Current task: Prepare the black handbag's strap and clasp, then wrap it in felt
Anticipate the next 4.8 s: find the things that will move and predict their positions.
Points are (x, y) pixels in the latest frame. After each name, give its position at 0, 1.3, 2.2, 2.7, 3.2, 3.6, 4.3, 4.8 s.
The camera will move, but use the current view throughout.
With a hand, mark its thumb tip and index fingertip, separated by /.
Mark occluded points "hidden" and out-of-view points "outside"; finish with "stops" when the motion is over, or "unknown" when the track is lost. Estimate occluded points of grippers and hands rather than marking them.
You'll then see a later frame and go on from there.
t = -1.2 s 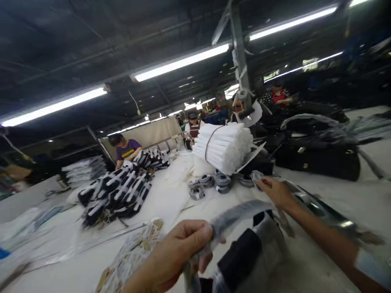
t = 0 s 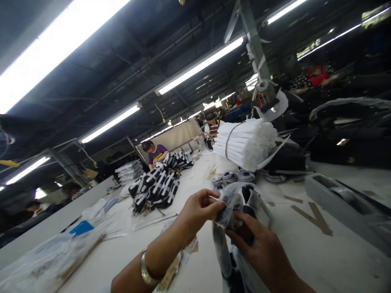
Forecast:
black handbag in white wrapping: (239, 248) (241, 241) (237, 259) (233, 256) (231, 255) (233, 252) (244, 246) (247, 254)
coiled grey strap: (226, 213) (226, 209) (228, 212) (227, 212) (232, 206) (230, 207) (233, 205) (234, 209)
brown and white cardboard strip: (304, 214) (301, 214) (271, 219) (239, 224) (239, 217) (237, 218) (232, 214) (228, 213)
left hand: (228, 202)/(220, 198) (222, 201)/(226, 209) (229, 211)/(234, 208) (229, 210)/(233, 208) (232, 213)/(209, 187) (227, 210)/(221, 208) (231, 220)/(235, 215) (229, 227)/(226, 204)
right hand: (229, 230)/(231, 217) (306, 221)/(314, 220) (231, 213)/(228, 214) (234, 210)/(223, 210) (230, 206)/(222, 205) (238, 220)/(229, 207) (234, 211)/(235, 217) (230, 215)/(235, 220)

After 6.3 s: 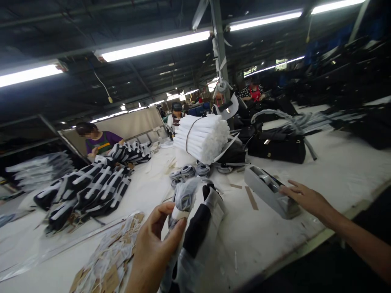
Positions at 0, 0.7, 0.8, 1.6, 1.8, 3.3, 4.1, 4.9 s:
black handbag in white wrapping: (195, 236) (196, 239) (197, 238) (186, 272) (184, 278) (196, 269) stops
coiled grey strap: (182, 199) (181, 201) (182, 200) (183, 208) (182, 211) (185, 210) (191, 210) (189, 209)
brown and white cardboard strip: (180, 215) (178, 216) (178, 214) (184, 217) (186, 220) stops
piece of clear tape: hidden (305, 224) (304, 218) (187, 219) (191, 223) hidden hidden hidden
left hand: (184, 215)/(174, 207) (183, 216)/(173, 206) (184, 216)/(174, 207) (187, 226)/(181, 213) (188, 229)/(182, 216) (198, 235)/(182, 208) (189, 228)/(188, 212) (180, 224)/(189, 222)
right hand: (283, 186)/(282, 190) (309, 219)/(306, 221) (304, 220)/(300, 221) (186, 223)/(197, 235) (189, 223)/(200, 234) (189, 213)/(192, 192) (193, 221)/(199, 191) (194, 220)/(197, 196)

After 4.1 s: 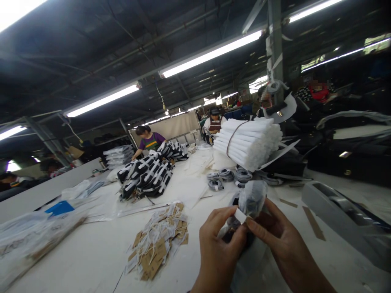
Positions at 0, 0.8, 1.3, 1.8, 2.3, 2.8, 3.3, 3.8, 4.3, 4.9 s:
black handbag in white wrapping: (250, 262) (253, 265) (248, 268) (246, 273) (246, 268) (251, 266) (254, 266) (258, 265) (264, 265) (248, 247)
coiled grey strap: (243, 208) (242, 207) (237, 208) (237, 209) (233, 207) (244, 207) (247, 206) (246, 206) (250, 207) (241, 205)
brown and white cardboard strip: (240, 216) (240, 218) (242, 219) (244, 222) (241, 225) (240, 218) (243, 218) (246, 222) (249, 216) (241, 219)
left hand: (243, 224)/(241, 208) (236, 216)/(242, 218) (240, 218)/(240, 216) (235, 214)/(240, 219) (239, 223)/(237, 212) (241, 221)/(242, 213) (239, 221)/(243, 214) (241, 233)/(247, 218) (245, 233)/(249, 214) (245, 220)/(237, 216)
right hand: (249, 217)/(250, 193) (248, 218)/(246, 198) (249, 218)/(244, 197) (253, 221)/(247, 198) (247, 217)/(244, 198) (244, 219)/(245, 197) (247, 222)/(249, 198) unknown

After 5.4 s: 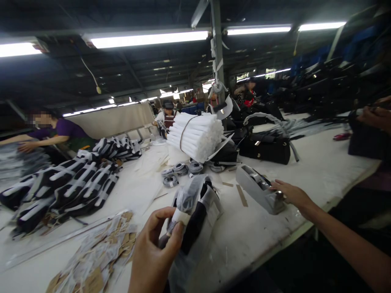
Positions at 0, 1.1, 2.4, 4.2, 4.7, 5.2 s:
black handbag in white wrapping: (194, 228) (195, 237) (193, 245) (202, 228) (203, 233) (203, 233)
coiled grey strap: (183, 202) (185, 204) (190, 203) (171, 215) stops
piece of clear tape: (276, 190) (211, 225) (190, 222) hidden hidden hidden
left hand: (183, 217)/(175, 214) (186, 224)/(183, 215) (188, 225)/(183, 222) (163, 249)/(173, 266) (126, 226)/(123, 226) (105, 199)/(105, 202)
right hand: (272, 181)/(270, 189) (212, 226)/(212, 239) (208, 215)/(204, 197) unknown

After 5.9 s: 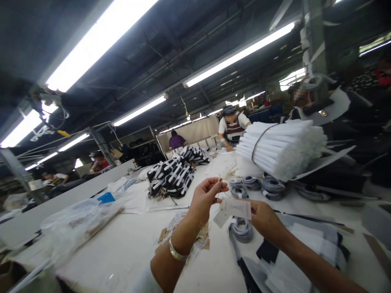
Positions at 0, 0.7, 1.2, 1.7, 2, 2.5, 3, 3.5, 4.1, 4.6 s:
paper hang tag with string: (236, 209) (249, 205) (256, 223) (272, 230) (283, 252) (270, 255) (263, 254) (251, 251) (234, 248) (229, 248)
left hand: (224, 182)/(221, 181) (250, 204)/(246, 208) (246, 180)/(249, 190) (261, 184)/(264, 192) (236, 205)/(239, 211) (236, 248)/(237, 243) (246, 245)/(248, 242) (227, 255)/(229, 254) (231, 253)/(226, 242) (229, 251)/(221, 238)
right hand: (234, 208)/(226, 203) (260, 209)/(250, 201) (264, 220)/(251, 209) (265, 215)/(260, 200) (258, 221)/(260, 231) (248, 239)/(252, 249) (241, 241)/(247, 250) (250, 256)/(243, 248) (233, 251)/(227, 243) (237, 260)/(219, 235)

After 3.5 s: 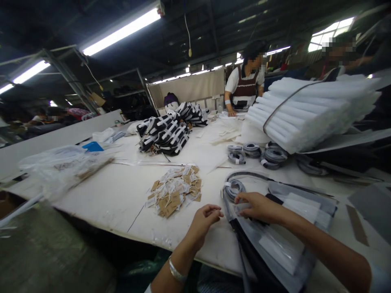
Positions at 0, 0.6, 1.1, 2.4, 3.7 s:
paper hang tag with string: (243, 210) (228, 206) (222, 204) (218, 207) (219, 215)
left hand: (221, 212)/(221, 210) (225, 210)/(218, 199) (223, 209)/(214, 195) (223, 208)/(212, 193) (219, 213)/(205, 195)
right hand: (242, 214)/(236, 206) (228, 209)/(221, 201) (228, 215)/(213, 193) (222, 218)/(214, 188) (223, 209)/(217, 212)

